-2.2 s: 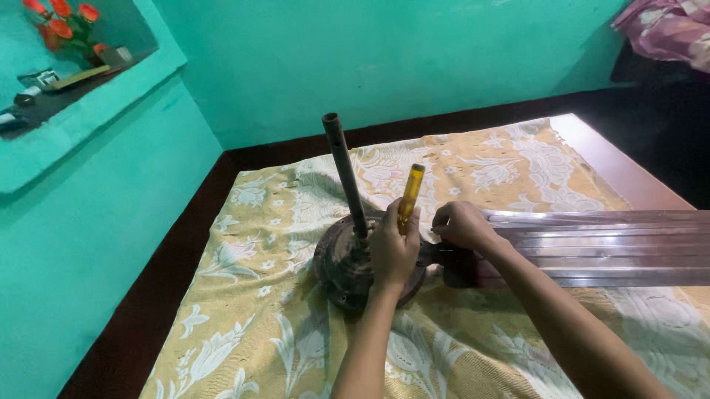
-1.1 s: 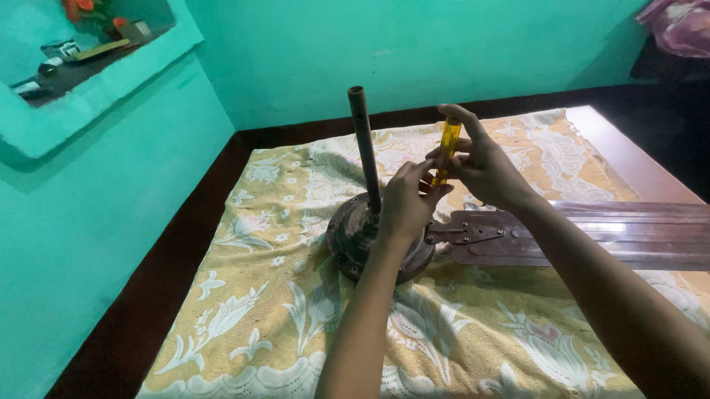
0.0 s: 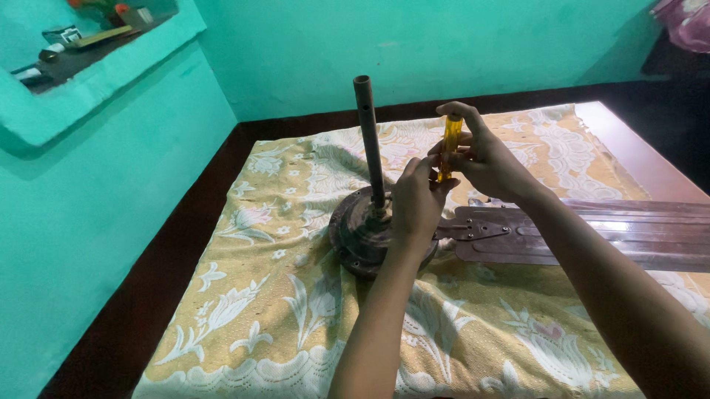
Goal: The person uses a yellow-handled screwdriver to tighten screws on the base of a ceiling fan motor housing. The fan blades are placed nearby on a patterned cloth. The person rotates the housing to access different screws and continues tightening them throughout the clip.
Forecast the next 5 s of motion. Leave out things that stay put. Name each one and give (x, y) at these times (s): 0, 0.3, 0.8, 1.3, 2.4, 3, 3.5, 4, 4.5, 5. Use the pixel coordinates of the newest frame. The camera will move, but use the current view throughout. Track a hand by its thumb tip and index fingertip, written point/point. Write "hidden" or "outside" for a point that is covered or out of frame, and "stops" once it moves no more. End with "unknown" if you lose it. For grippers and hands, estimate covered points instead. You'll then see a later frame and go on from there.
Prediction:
yellow-handled screwdriver: (447, 158) (447, 158) (447, 159) (451, 164) (439, 160) (437, 167) (438, 168) (441, 169) (440, 166) (440, 172)
left hand: (459, 179)/(441, 157) (458, 178)/(440, 157) (452, 177)/(447, 158) (457, 173)/(445, 172) (448, 167)/(433, 158) (446, 165)/(436, 159) (444, 167)/(436, 164) (450, 173)/(439, 164) (451, 172)/(444, 167) (449, 180)/(446, 171)
right hand: (446, 155)/(442, 111) (446, 153)/(443, 111) (447, 136)/(452, 92) (441, 129)/(458, 115) (431, 132)/(444, 122) (424, 138)/(419, 112) (425, 136)/(419, 119) (424, 136)/(415, 115) (431, 143)/(413, 97) (431, 134)/(422, 90)

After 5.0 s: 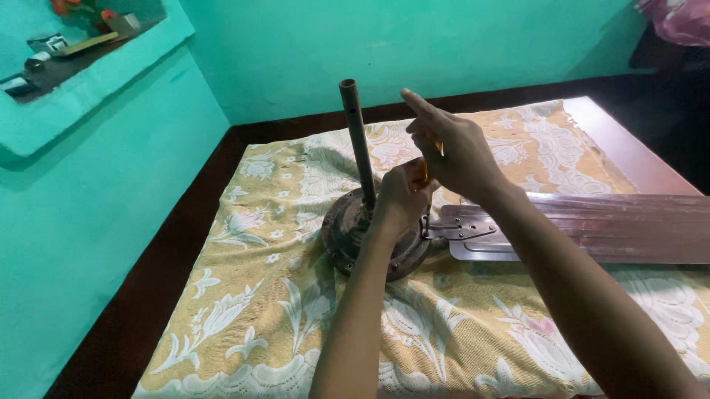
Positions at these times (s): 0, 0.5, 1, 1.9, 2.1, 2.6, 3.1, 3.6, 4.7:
left hand: (439, 181)/(435, 171) (435, 176)/(426, 160) (438, 167)/(419, 167) (430, 161)/(422, 159) (421, 161)/(419, 145) (430, 164)/(425, 138) (430, 167)/(424, 145) (435, 164)/(424, 143) (422, 165)/(405, 161)
right hand: (418, 136)/(407, 93) (422, 147)/(416, 127) (419, 139)/(446, 133) (410, 138)/(426, 133) (421, 143)/(414, 125) (421, 131)/(428, 110) (417, 132)/(427, 113) (418, 132)/(426, 120) (405, 148)/(409, 126)

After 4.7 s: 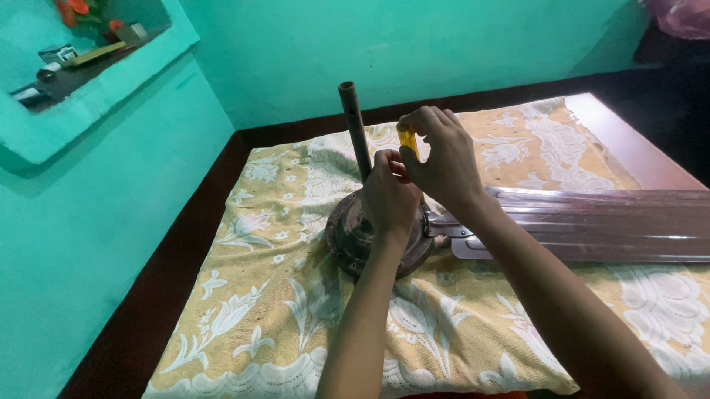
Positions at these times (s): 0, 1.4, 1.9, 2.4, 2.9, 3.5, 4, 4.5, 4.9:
yellow-handled screwdriver: (413, 164) (422, 159) (417, 161) (417, 160) (419, 160) (411, 161) (422, 164) (372, 156) (402, 195)
left hand: (419, 164)/(402, 160) (420, 168)/(425, 150) (422, 170)/(410, 162) (429, 172)/(415, 167) (427, 178)/(409, 170) (419, 171)/(410, 159) (428, 175)/(412, 149) (384, 168)/(370, 151) (407, 199)/(397, 182)
right hand: (401, 146)/(404, 125) (416, 128)/(412, 103) (414, 135)/(409, 106) (396, 137)/(414, 122) (402, 141)/(405, 120) (401, 134)/(409, 120) (417, 135)/(415, 105) (421, 226)/(426, 221) (436, 210)/(434, 206)

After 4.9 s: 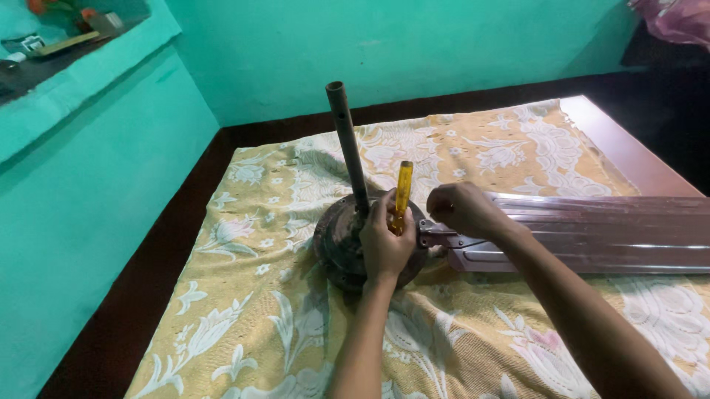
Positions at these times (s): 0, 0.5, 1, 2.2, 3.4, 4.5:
yellow-handled screwdriver: (402, 204) (405, 205) (409, 201) (407, 200) (311, 214) (343, 223)
brown metal fan blade: (591, 236) (591, 236) (590, 225) (563, 204) stops
left hand: (407, 208)/(396, 189) (410, 209)/(401, 190) (413, 206)/(404, 187) (412, 204)/(404, 183) (315, 223)/(320, 226) (360, 228)/(333, 226)
right hand: (436, 218)/(434, 213) (431, 207)/(430, 205) (460, 208)/(463, 200) (410, 214)/(402, 189) (398, 189)/(383, 184) (406, 194)/(405, 194)

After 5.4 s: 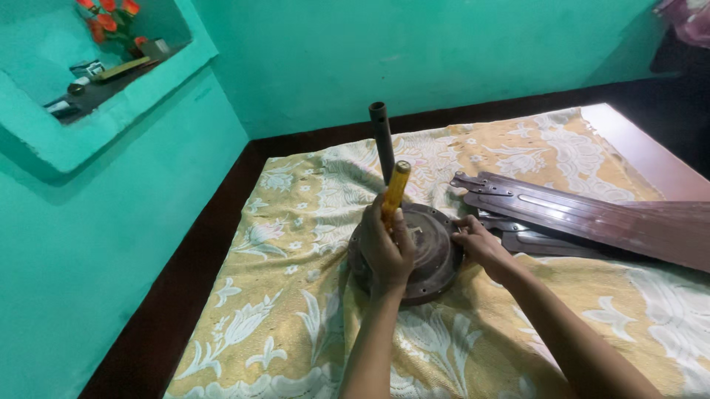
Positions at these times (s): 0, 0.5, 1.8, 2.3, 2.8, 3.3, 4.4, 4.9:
yellow-handled screwdriver: (392, 203) (451, 151) (474, 176) (472, 180) (475, 182) (471, 185) (467, 184) (465, 184)
left hand: (399, 211)/(387, 193) (468, 152)/(464, 135) (487, 196)/(467, 134) (482, 201)/(464, 139) (474, 205)/(472, 145) (480, 185)/(466, 170) (483, 186)/(455, 179) (480, 187)/(452, 180)
right hand: (455, 234)/(455, 226) (462, 203)/(449, 176) (480, 160)/(473, 130) (477, 166)/(470, 134) (469, 164)/(474, 129) (469, 166)/(471, 135) (467, 164)/(462, 138) (463, 165)/(458, 140)

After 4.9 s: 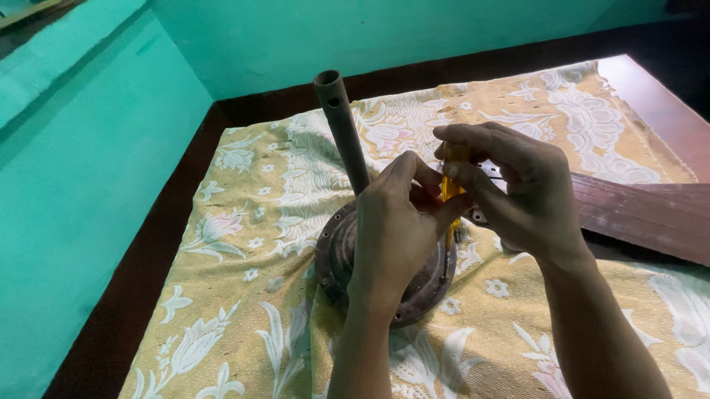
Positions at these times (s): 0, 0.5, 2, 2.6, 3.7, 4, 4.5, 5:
yellow-handled screwdriver: (453, 197) (453, 198) (438, 183) (454, 168) (443, 173) (456, 169) (429, 172) (414, 178)
ceiling fan motor housing with rod: (384, 259) (384, 259) (388, 254) (381, 229) (378, 236) stops
left hand: (474, 200)/(433, 189) (475, 196)/(433, 188) (387, 215)/(381, 215) (371, 196)/(367, 193) (395, 186)/(380, 149) (392, 167)/(391, 130) (406, 171)/(415, 142) (423, 182)/(420, 153)
right hand: (450, 171)/(443, 134) (451, 174)/(443, 135) (429, 199)/(442, 185) (444, 189)/(454, 183) (424, 206)/(429, 188) (427, 202)/(430, 196) (418, 202)/(414, 174) (412, 218)/(415, 208)

